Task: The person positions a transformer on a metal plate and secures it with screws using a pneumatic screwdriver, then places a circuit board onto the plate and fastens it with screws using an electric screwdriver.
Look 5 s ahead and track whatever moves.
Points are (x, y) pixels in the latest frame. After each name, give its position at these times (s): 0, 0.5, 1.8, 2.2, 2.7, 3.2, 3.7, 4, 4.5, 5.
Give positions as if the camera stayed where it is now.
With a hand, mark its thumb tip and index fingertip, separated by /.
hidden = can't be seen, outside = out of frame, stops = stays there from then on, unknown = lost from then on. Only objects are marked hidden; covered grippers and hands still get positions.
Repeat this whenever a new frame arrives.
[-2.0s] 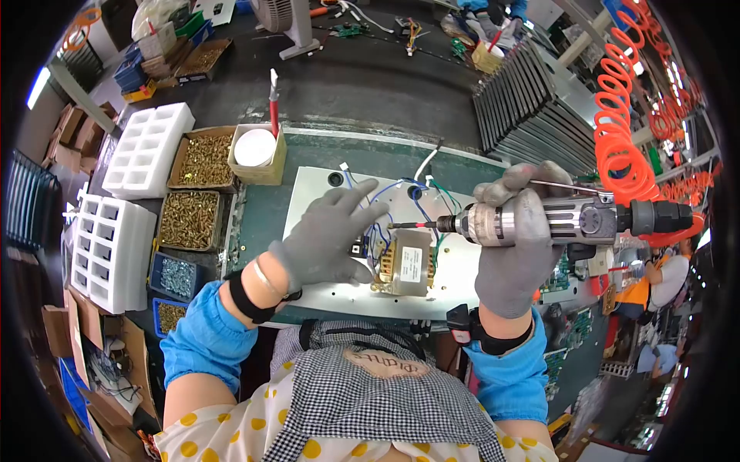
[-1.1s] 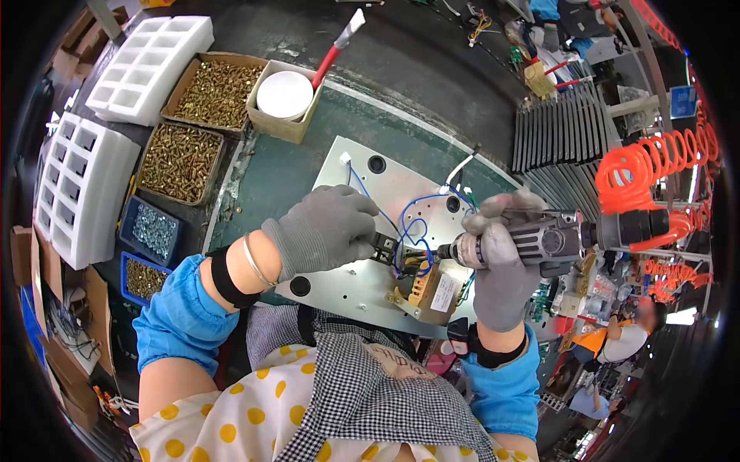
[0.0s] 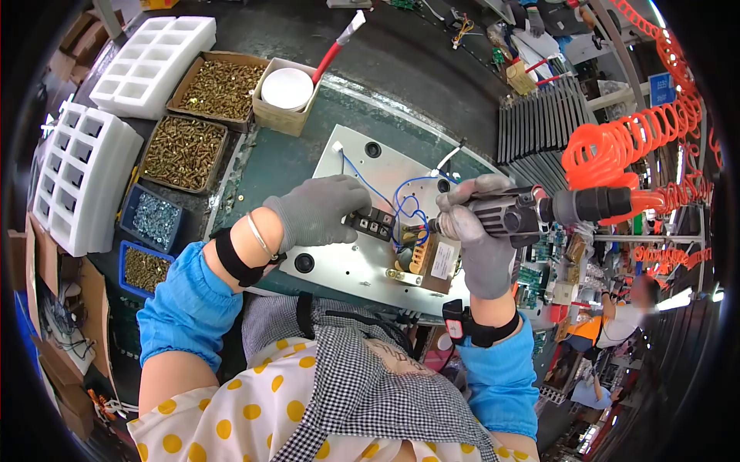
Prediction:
right hand: (454, 213)/(476, 187) (449, 209)/(479, 184) (440, 206)/(471, 184) (440, 204)/(469, 185) (453, 199)/(480, 179) (452, 213)/(482, 169) (464, 193)/(487, 176) (462, 195)/(487, 181) (467, 191)/(488, 179) (465, 189)/(483, 179)

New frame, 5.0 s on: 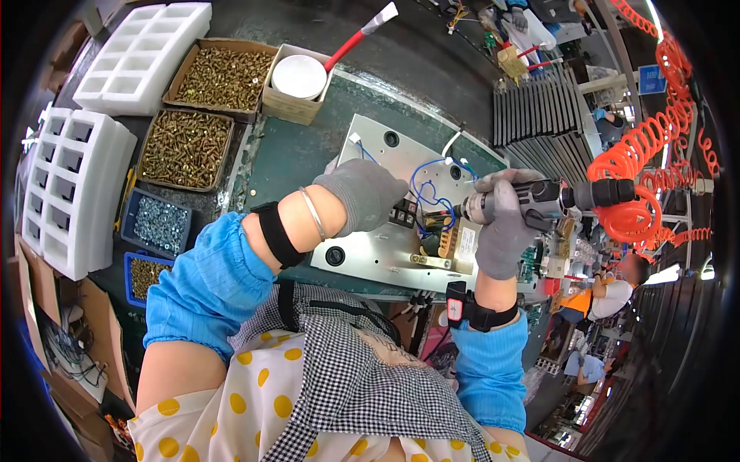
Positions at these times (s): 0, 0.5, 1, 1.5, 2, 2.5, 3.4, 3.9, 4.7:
pneumatic screwdriver: (534, 200) (535, 200) (538, 196) (539, 197) (536, 199) (535, 199) (537, 198) (537, 205) (520, 188)
left hand: (381, 210)/(380, 199) (380, 211)/(380, 198) (379, 206)/(384, 198) (380, 212)/(380, 199) (379, 211)/(380, 199) (379, 212)/(378, 200) (380, 212)/(379, 200) (379, 211)/(379, 201) (516, 246)/(561, 230)
right hand: (499, 183)/(512, 174) (498, 185)/(513, 173) (503, 181)/(511, 172) (502, 181)/(511, 174) (495, 184)/(510, 174) (495, 184)/(508, 177) (495, 190)/(514, 169) (493, 190)/(517, 173) (486, 192)/(515, 168)

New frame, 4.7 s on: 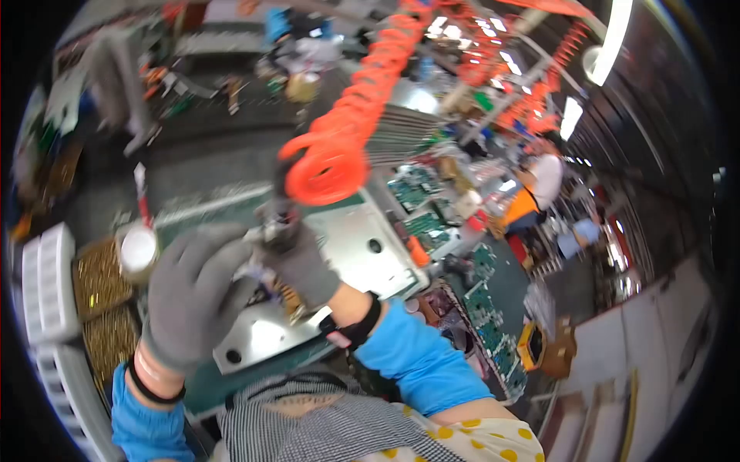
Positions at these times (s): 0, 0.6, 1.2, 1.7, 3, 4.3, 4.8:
pneumatic screwdriver: (280, 219) (278, 214) (296, 212) (286, 222) (305, 175) (289, 213) (275, 212)
left hand: (246, 285)/(244, 254) (248, 298)/(239, 270) (218, 329)/(212, 307) (218, 328)/(212, 308) (286, 246)/(292, 232) (227, 309)/(222, 290) (227, 309)/(221, 294)
right hand: (253, 249)/(265, 210) (261, 240)/(273, 206) (264, 232)/(271, 205) (261, 237)/(266, 205) (267, 232)/(277, 199) (253, 240)/(263, 219) (247, 240)/(253, 213)

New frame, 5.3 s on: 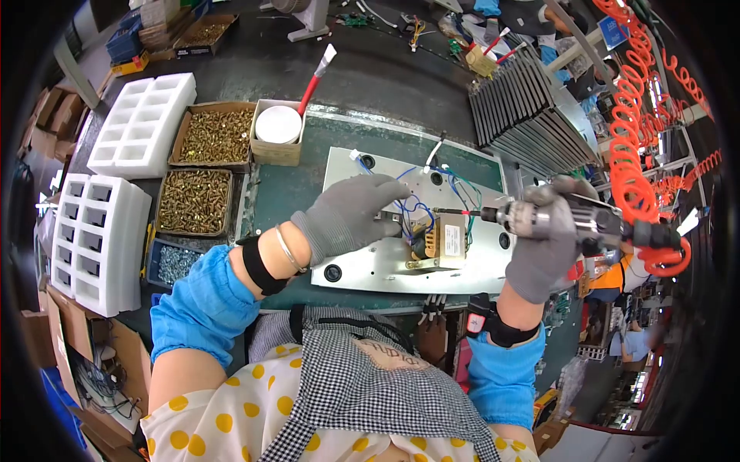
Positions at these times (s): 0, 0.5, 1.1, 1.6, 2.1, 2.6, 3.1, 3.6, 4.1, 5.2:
pneumatic screwdriver: (572, 225) (571, 259) (570, 305) (572, 299) (559, 270) (525, 241) (547, 256) (537, 253) (536, 249) (541, 255)
left hand: (393, 225)/(403, 193) (409, 242)/(410, 230) (234, 238)/(226, 232) (346, 234)/(344, 205) (454, 263)/(468, 228) (454, 278)/(475, 227) (452, 275)/(477, 227) (441, 269)/(463, 218) (365, 238)/(375, 201) (363, 230)/(375, 204)
right hand: (555, 204)/(581, 180) (592, 253)/(597, 224) (566, 301)/(571, 269) (553, 287)/(577, 267) (527, 278)/(541, 249) (499, 275)/(502, 239) (559, 279)/(551, 232) (563, 237)/(542, 226) (505, 254)/(524, 216) (497, 254)/(515, 230)

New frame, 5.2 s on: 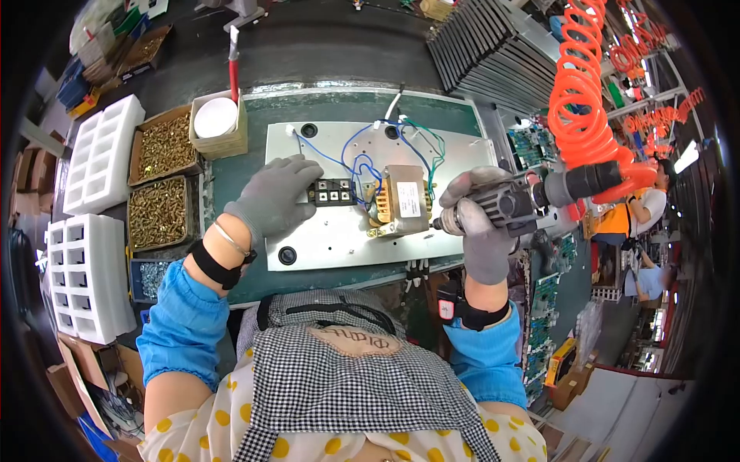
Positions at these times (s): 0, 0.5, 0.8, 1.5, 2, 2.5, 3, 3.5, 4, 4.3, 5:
pneumatic screwdriver: (515, 201) (515, 191) (504, 191) (486, 184) (485, 178) (487, 179) (489, 183) (489, 183) (478, 184) (479, 179) (549, 143)
left hand: (307, 204)/(316, 173) (354, 219)/(356, 158) (413, 238)/(428, 173) (429, 252)/(434, 177) (421, 248)/(426, 177) (426, 250)/(431, 176) (422, 248)/(433, 177) (425, 249)/(432, 179) (421, 245)/(434, 179) (411, 246)/(427, 170) (428, 240)/(427, 170)
right hand: (456, 207)/(475, 173) (463, 202)/(472, 178) (461, 210)/(471, 177) (461, 212)/(469, 172) (458, 207)/(469, 169) (458, 209)/(470, 172) (461, 210)/(468, 172) (464, 209)/(463, 174) (452, 217)/(452, 165) (456, 213)/(454, 160) (526, 155)/(533, 117)

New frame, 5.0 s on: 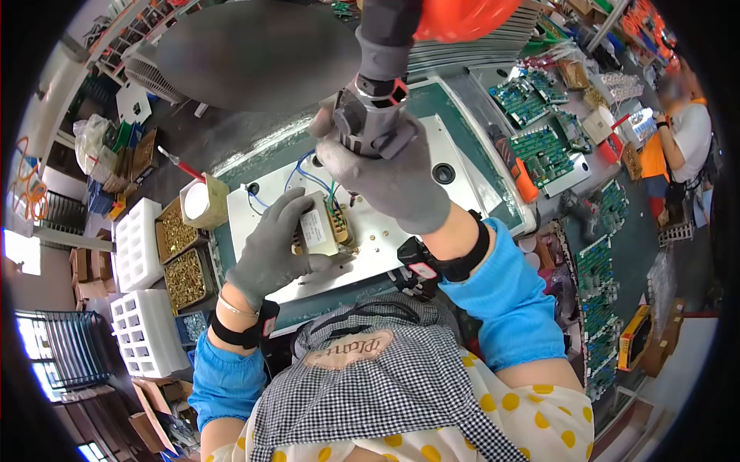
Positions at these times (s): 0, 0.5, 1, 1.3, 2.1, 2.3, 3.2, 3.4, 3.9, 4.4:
pneumatic screwdriver: (372, 110) (367, 110) (290, 129) (293, 129) (292, 117) (285, 131) (301, 117) (309, 113) (277, 136) (216, 288)
left hand: (331, 267)/(310, 200) (336, 267)/(310, 197) (337, 265)/(307, 199) (334, 263)/(306, 199) (292, 293)/(259, 259) (293, 293)/(260, 259) (280, 300)/(239, 262) (272, 307)/(239, 263) (241, 292)/(239, 265) (234, 279)/(240, 263)
right hand: (319, 156)/(323, 99) (333, 135)/(336, 102) (292, 174)/(281, 141) (288, 171)/(282, 144) (288, 161)/(286, 141) (283, 174)/(278, 136) (285, 168)/(274, 142) (286, 160)/(278, 134) (266, 163)/(260, 120) (230, 300)/(211, 237)

